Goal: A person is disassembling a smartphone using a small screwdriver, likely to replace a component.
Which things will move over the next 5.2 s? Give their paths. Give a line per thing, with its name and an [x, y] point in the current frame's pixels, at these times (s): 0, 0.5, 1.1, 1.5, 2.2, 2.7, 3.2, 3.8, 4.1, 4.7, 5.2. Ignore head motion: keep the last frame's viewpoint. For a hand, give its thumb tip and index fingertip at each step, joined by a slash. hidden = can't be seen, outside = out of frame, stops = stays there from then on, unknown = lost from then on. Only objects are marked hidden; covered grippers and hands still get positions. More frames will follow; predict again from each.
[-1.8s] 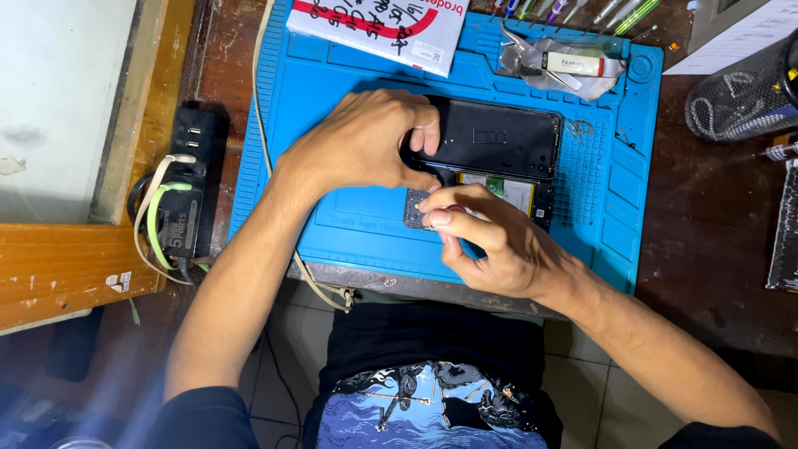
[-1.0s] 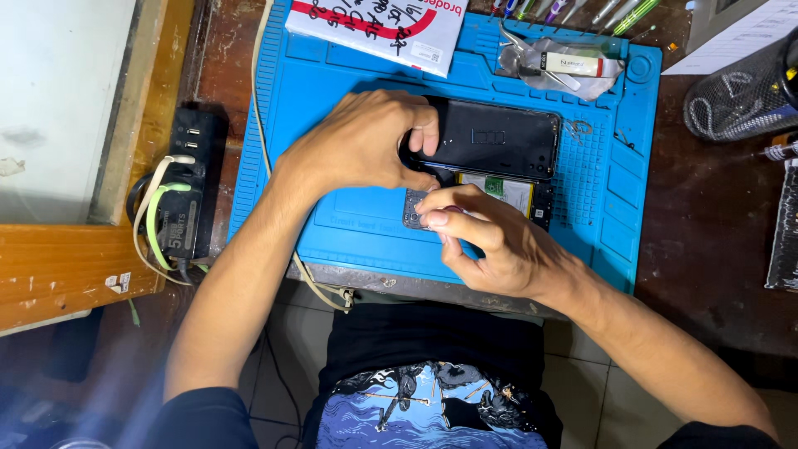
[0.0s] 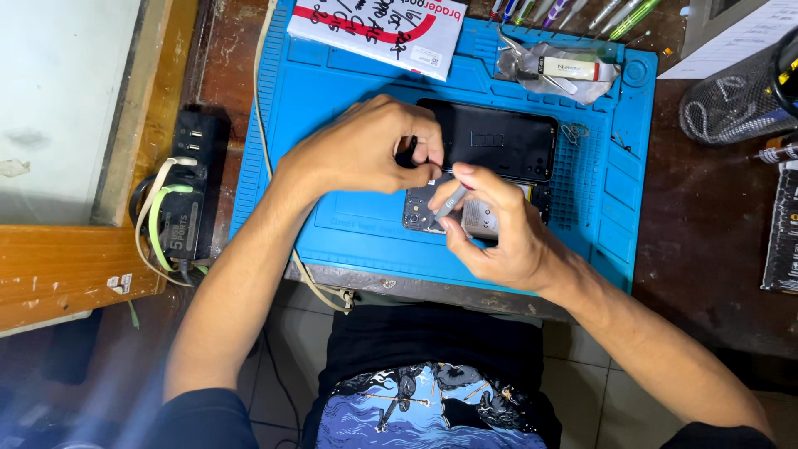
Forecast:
small silver screwdriver with red cap: [450, 202] [536, 137] [476, 160] [454, 164] [422, 188] [428, 186] stops
left hand: [431, 176]/[431, 169] [460, 207]/[462, 186] [441, 141]/[443, 144] [433, 159]/[430, 139] [423, 175]/[424, 143] [425, 176]/[425, 143] [428, 176]/[424, 143] [421, 174]/[426, 142] [420, 176]/[425, 141] [422, 172]/[424, 144] [425, 141]/[420, 141]
right hand: [439, 218]/[453, 166] [499, 157]/[597, 83] [456, 186]/[507, 121] [440, 190]/[472, 127] [420, 198]/[409, 179] [422, 195]/[411, 165] [426, 194]/[417, 167] [427, 193]/[418, 165] [428, 192]/[416, 166] [430, 190]/[420, 164] [435, 192]/[428, 167]

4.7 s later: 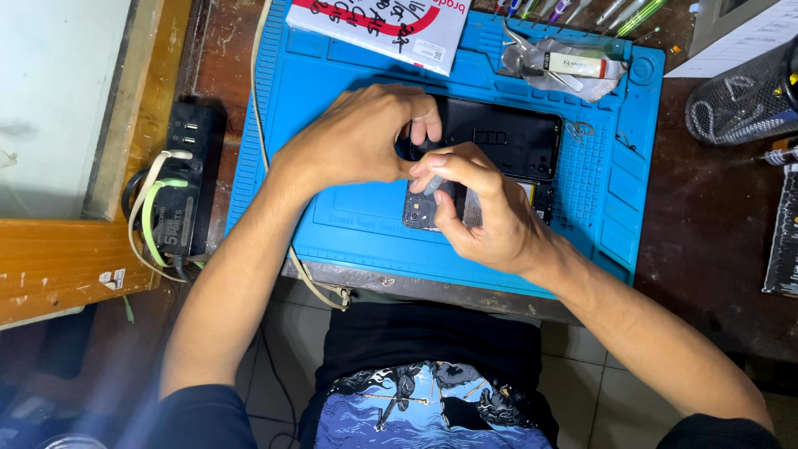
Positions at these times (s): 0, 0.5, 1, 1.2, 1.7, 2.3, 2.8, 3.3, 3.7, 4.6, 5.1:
small silver screwdriver with red cap: [433, 182] [431, 182] [431, 182] [431, 185] [431, 185] [431, 183] [430, 186] [429, 186] [432, 184] [507, 120] [524, 112]
left hand: [424, 169]/[427, 140] [428, 137]/[423, 137] [436, 158]/[423, 141] [430, 165]/[424, 140] [434, 163]/[424, 141] [434, 164]/[425, 140] [433, 164]/[424, 141] [435, 165]/[423, 140] [432, 166]/[425, 140] [447, 180]/[450, 163] [440, 162]/[443, 165]
right hand: [433, 187]/[423, 160] [438, 189]/[432, 164] [428, 194]/[432, 166] [437, 193]/[429, 167] [435, 191]/[430, 171] [426, 193]/[432, 169] [421, 196]/[431, 168] [431, 194]/[432, 167] [435, 191]/[433, 162] [472, 144]/[542, 68] [491, 128]/[574, 58]

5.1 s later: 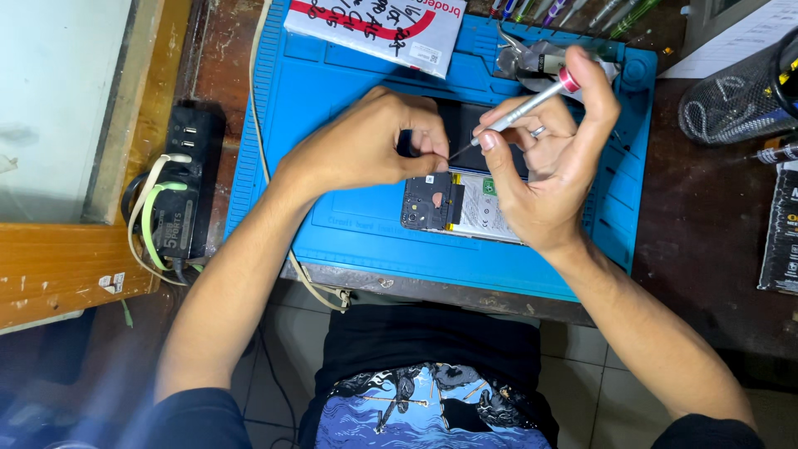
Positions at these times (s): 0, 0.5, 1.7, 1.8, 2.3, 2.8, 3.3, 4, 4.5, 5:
small silver screwdriver with red cap: [517, 114] [514, 117] [430, 136] stops
left hand: [437, 164]/[439, 167] [428, 146]/[423, 136] [403, 179]/[406, 129] [401, 180]/[405, 130] [402, 182]/[405, 131] [399, 184]/[404, 137] [401, 182]/[402, 139] stops
right hand: [486, 130]/[565, 61] [480, 137]/[559, 68] [410, 155]/[435, 103] [410, 157]/[436, 111] [426, 159]/[434, 114] [424, 154]/[430, 103] [413, 155]/[424, 107] [420, 153]/[425, 107] [415, 157]/[424, 112] [425, 153]/[428, 108]

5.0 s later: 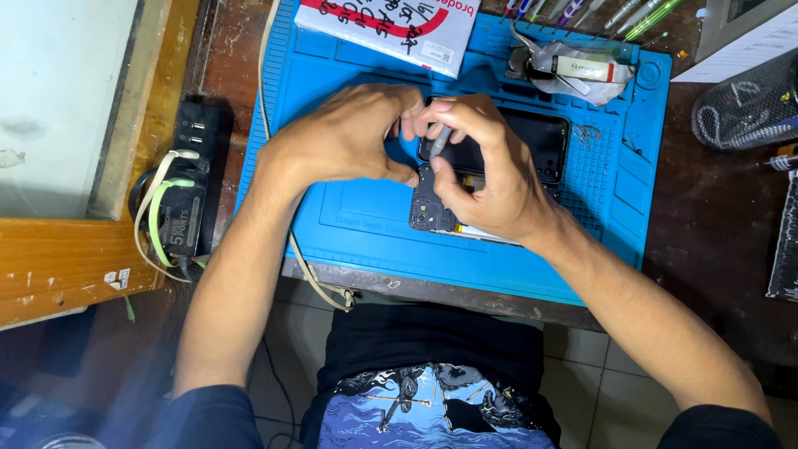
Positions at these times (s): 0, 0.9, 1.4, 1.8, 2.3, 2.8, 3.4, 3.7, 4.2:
small silver screwdriver with red cap: [440, 141] [444, 136] [438, 145] [442, 142] [442, 142] [442, 141] [450, 131] [463, 124] [453, 128]
left hand: [411, 182]/[407, 141] [411, 185]/[408, 139] [411, 182]/[410, 139] [409, 184]/[409, 139] [409, 183]/[405, 140] [410, 183]/[410, 139] [412, 168]/[415, 154] [407, 160]/[425, 164] [407, 161]/[423, 163]
right hand: [437, 154]/[444, 109] [436, 150]/[444, 108] [426, 154]/[439, 116] [439, 153]/[444, 108] [438, 152]/[442, 109] [436, 154]/[441, 113] [438, 151]/[459, 96] [447, 144]/[483, 78] [442, 150]/[466, 88]

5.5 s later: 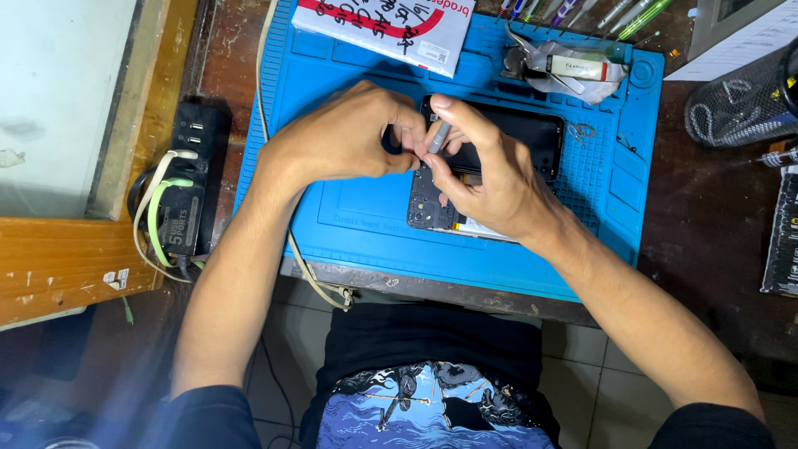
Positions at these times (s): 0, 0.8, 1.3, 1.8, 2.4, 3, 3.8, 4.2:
small silver screwdriver with red cap: [439, 136] [450, 129] [484, 111] [448, 139] [443, 140] [430, 148] [426, 156] [431, 157]
left hand: [402, 160]/[413, 161] [403, 161]/[418, 165] [417, 155]/[427, 159] [433, 145]/[415, 146] [433, 145]/[413, 146] [416, 165]/[400, 145] [417, 157]/[398, 146] [426, 158]/[402, 147]
right hand: [428, 155]/[443, 104] [435, 150]/[465, 82] [450, 139]/[509, 65] [433, 164]/[463, 92] [429, 165]/[454, 97] [415, 166]/[429, 128] [421, 169]/[422, 132] [423, 167]/[428, 130]

